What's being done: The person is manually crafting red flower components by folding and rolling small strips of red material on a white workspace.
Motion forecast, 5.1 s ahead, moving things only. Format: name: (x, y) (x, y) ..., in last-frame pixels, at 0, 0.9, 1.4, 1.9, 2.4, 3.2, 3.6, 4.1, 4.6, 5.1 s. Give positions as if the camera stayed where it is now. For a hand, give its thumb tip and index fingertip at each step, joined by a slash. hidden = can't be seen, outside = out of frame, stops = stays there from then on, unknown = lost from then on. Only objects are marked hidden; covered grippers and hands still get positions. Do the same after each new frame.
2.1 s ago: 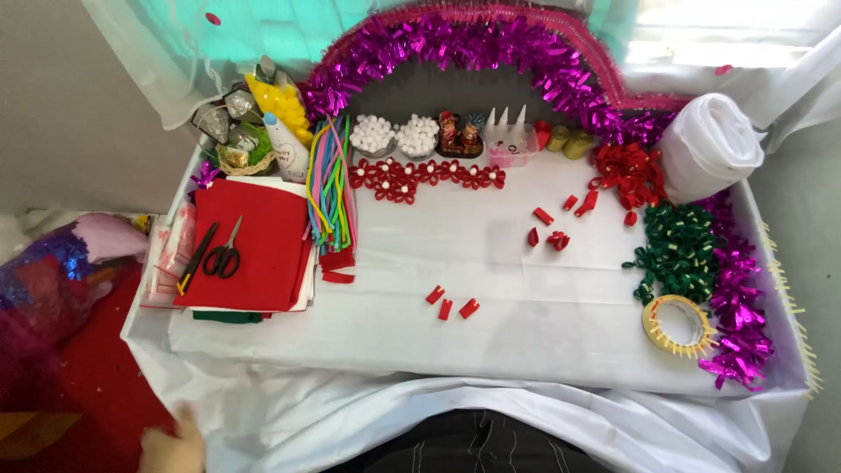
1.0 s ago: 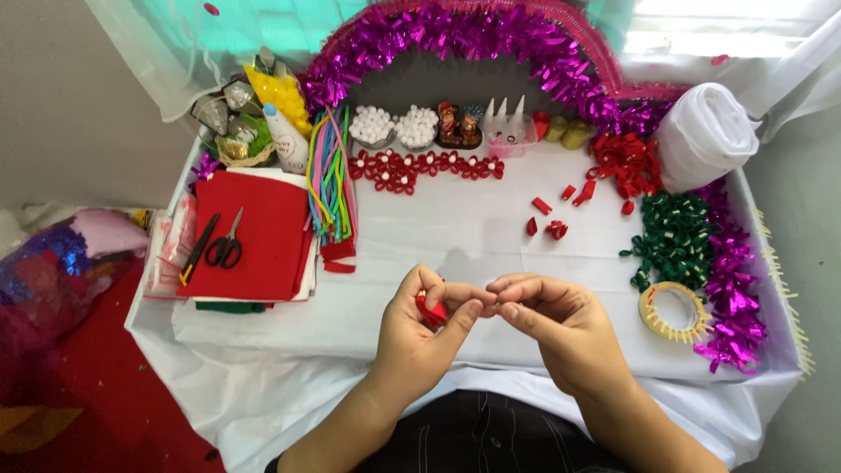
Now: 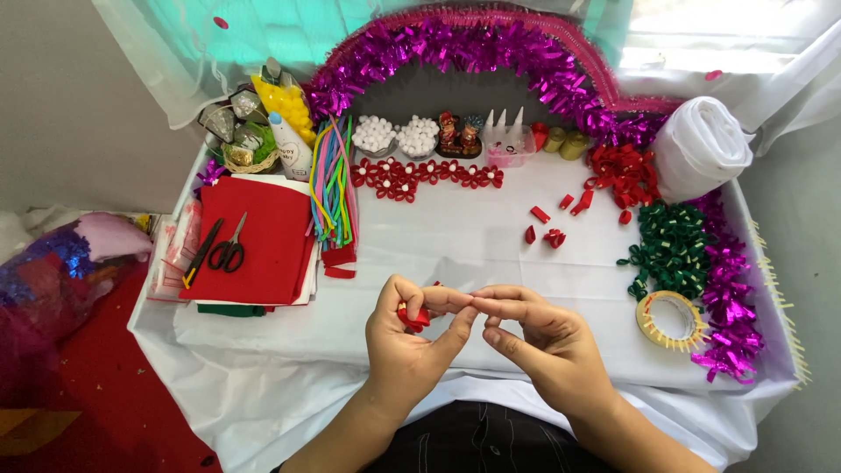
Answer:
red ribbon petal cluster: (413, 318) (426, 314) (442, 301) (468, 287) (480, 320) (482, 314) (479, 311) (488, 312) (492, 315) (493, 321)
small piece of double-sided tape: (485, 312) (484, 312) (499, 306) (495, 302) (486, 325) (477, 330) hidden hidden hidden hidden
left hand: (473, 311)/(418, 319) (483, 318)/(432, 315) (474, 319)/(455, 302) (476, 293)/(484, 275) (495, 324)/(485, 305) (487, 336)/(482, 312) (476, 324)/(480, 314) (475, 323)/(480, 314) (485, 329)/(482, 310) (491, 330)/(488, 318)
right hand: (488, 335)/(476, 307) (491, 319)/(488, 312) (507, 306)/(506, 310) (505, 305)/(499, 307) (494, 320)/(491, 325) (491, 325)/(492, 322) (483, 330)/(488, 322) (482, 320)/(499, 292) (493, 323)/(503, 297) (492, 323)/(505, 313)

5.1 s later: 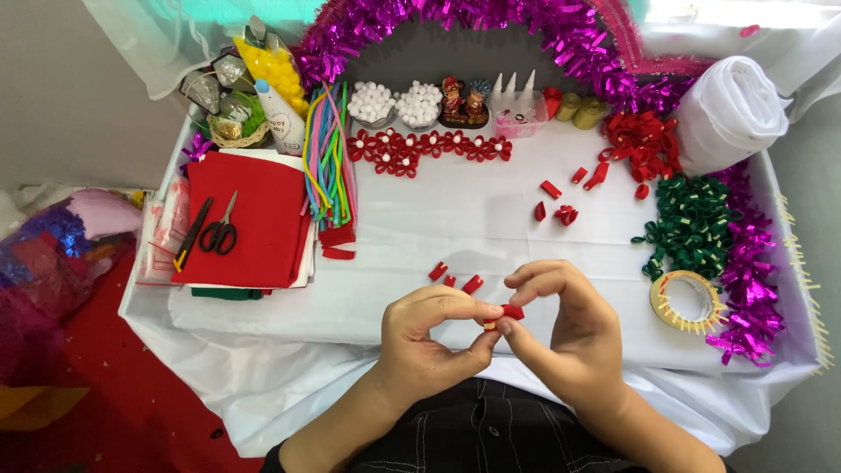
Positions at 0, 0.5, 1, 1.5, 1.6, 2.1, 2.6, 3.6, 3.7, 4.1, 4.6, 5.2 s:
red ribbon petal cluster: (503, 315) (463, 284) (460, 286) (483, 301) (486, 303) (486, 301) (490, 276) (485, 272) (485, 272) (488, 270) (484, 276) (471, 282)
folded red ribbon petal: (473, 284) (483, 280) (488, 278) (516, 324) (504, 323) (494, 297) (507, 271) hidden hidden hidden hidden hidden
left hand: (501, 325)/(497, 313) (459, 299)/(453, 274) (456, 297)/(452, 272) (479, 313)/(474, 293) (483, 317)/(479, 297) (484, 306)/(483, 289) (490, 294)/(483, 269) (498, 284)/(493, 254) (500, 286)/(492, 249) (496, 281)/(479, 250) (488, 280)/(480, 267) (461, 279)/(461, 264)
right hand: (502, 317)/(516, 307) (484, 280)/(490, 265) (479, 285)/(485, 274) (516, 335)/(525, 314) (508, 330)/(512, 315) (492, 308)/(503, 283) (485, 286)/(497, 256) (494, 274)/(505, 260) (493, 273)/(504, 261) (479, 286)/(493, 262) (483, 285)/(485, 270) (514, 300)/(531, 269)

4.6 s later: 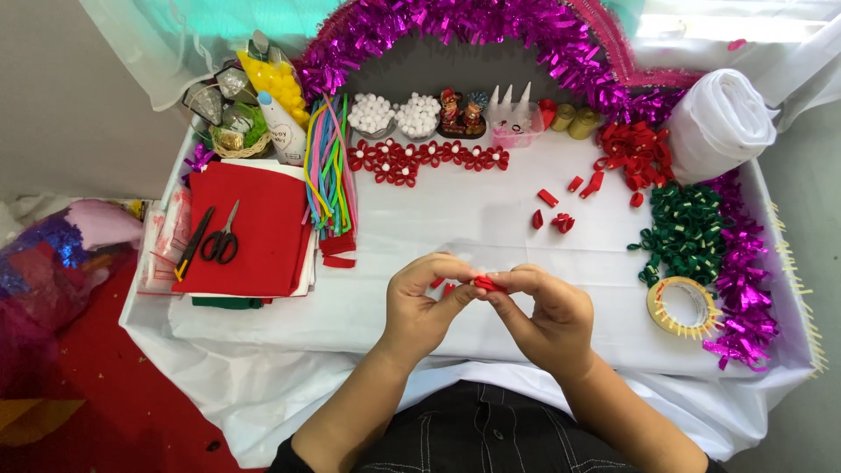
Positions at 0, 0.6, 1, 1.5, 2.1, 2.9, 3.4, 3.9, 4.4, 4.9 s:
red ribbon petal cluster: (485, 284) (471, 290) (428, 270) (377, 287) (376, 299) (377, 304) (463, 293) (460, 307) (451, 308) (449, 307)
small piece of double-sided tape: hidden hidden hidden hidden (802, 295) (819, 277) (539, 296) (510, 301) (502, 303) (503, 310)
left hand: (488, 288)/(480, 275) (462, 287)/(461, 272) (418, 272)/(420, 257) (365, 281)/(374, 270) (375, 297)/(383, 281) (376, 300)/(382, 288) (505, 294)/(503, 282) (510, 308)/(502, 296) (501, 308)/(493, 307) (498, 313)/(489, 314)
right hand: (484, 293)/(486, 278) (514, 307)/(530, 277) (644, 259)/(654, 257) (818, 285)/(834, 289) (810, 287)/(813, 295) (825, 266)/(832, 276) (556, 305)/(551, 290) (522, 315)/(519, 300) (512, 321)/(508, 307) (505, 307)/(508, 305)

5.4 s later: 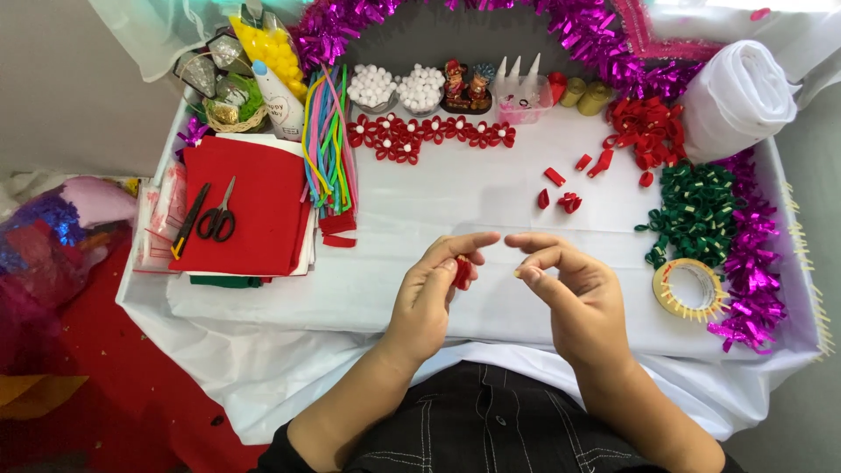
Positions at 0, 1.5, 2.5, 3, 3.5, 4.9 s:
red ribbon petal cluster: (461, 273) (512, 291) (509, 297) (507, 298) (514, 300) (509, 327)
small piece of double-sided tape: (518, 272) (517, 313) (507, 316) hidden hidden hidden
left hand: (456, 264)/(492, 238) (514, 312)/(495, 276) (515, 321)/(495, 289) (513, 319)/(493, 287) (511, 322)/(497, 292) (501, 334)/(497, 314)
right hand: (525, 273)/(521, 279) (501, 327)/(519, 307) (517, 310)/(517, 316) (510, 312)/(512, 316) (507, 317)/(532, 294) (504, 344)/(519, 308)

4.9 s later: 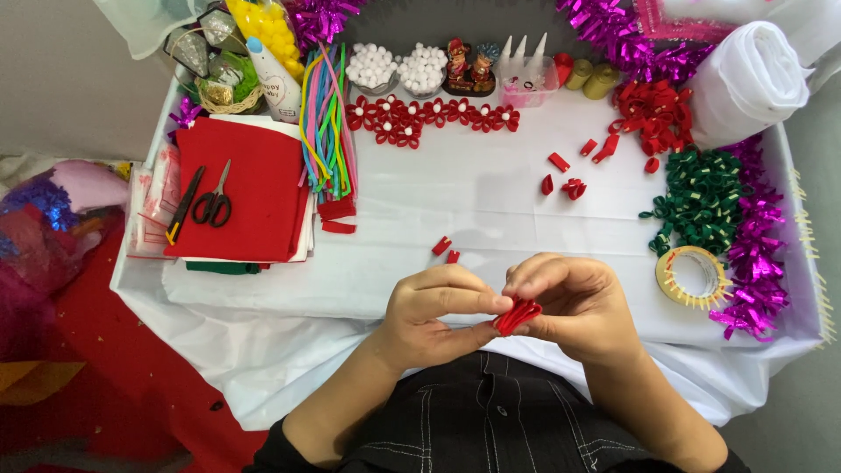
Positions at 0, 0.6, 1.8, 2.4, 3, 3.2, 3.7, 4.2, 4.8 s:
red ribbon petal cluster: (516, 315) (478, 295) (462, 275) (476, 291) (485, 292) (480, 288) (472, 282) (423, 262) (413, 265)
folded red ribbon petal: (452, 258) (452, 258) (504, 295) (505, 297) (498, 288) hidden hidden hidden hidden
left hand: (509, 323)/(505, 302) (475, 308)/(476, 301) (469, 291)/(465, 261) (476, 296)/(482, 283) (479, 299)/(488, 274) (491, 310)/(491, 265) (463, 276)/(483, 265) (416, 258)/(422, 236) (404, 258)/(407, 253)
right hand: (510, 332)/(526, 296) (481, 278)/(491, 251) (501, 303)/(511, 268) (498, 309)/(540, 268) (487, 299)/(520, 269) (479, 293)/(509, 266) (471, 294)/(501, 260) (737, 254)/(752, 252) (664, 269)/(667, 282)

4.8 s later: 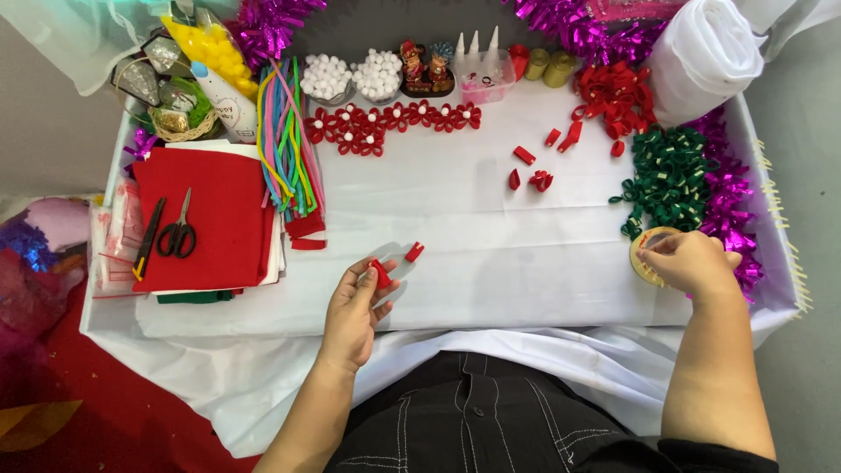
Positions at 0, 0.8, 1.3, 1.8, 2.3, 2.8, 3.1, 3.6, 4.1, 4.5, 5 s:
red ribbon petal cluster: (381, 275) (377, 278) (409, 269) (417, 263) (430, 251) stops
small piece of double-sided tape: hidden hidden (605, 219) (472, 265) (462, 279) (457, 286) (459, 291) (470, 292) (479, 294) (457, 309) (453, 309)
left hand: (372, 268)/(375, 263) (373, 274)/(373, 266) (417, 274)/(415, 265) (463, 268)/(467, 260) (462, 283)/(458, 272) (450, 292)/(448, 283) (456, 292)/(453, 288) (359, 267)/(369, 272) (147, 372)/(28, 357) (428, 303)/(431, 291) (453, 314)/(447, 309)
right hand: (639, 250)/(644, 262) (659, 247)/(659, 269) (613, 225)/(606, 222) (477, 284)/(475, 271) (469, 295)/(467, 282) (470, 293)/(465, 288) (467, 292)/(466, 293) (477, 292)/(476, 296) (485, 295)/(483, 295) (465, 309)/(462, 310) (458, 315)/(455, 309)

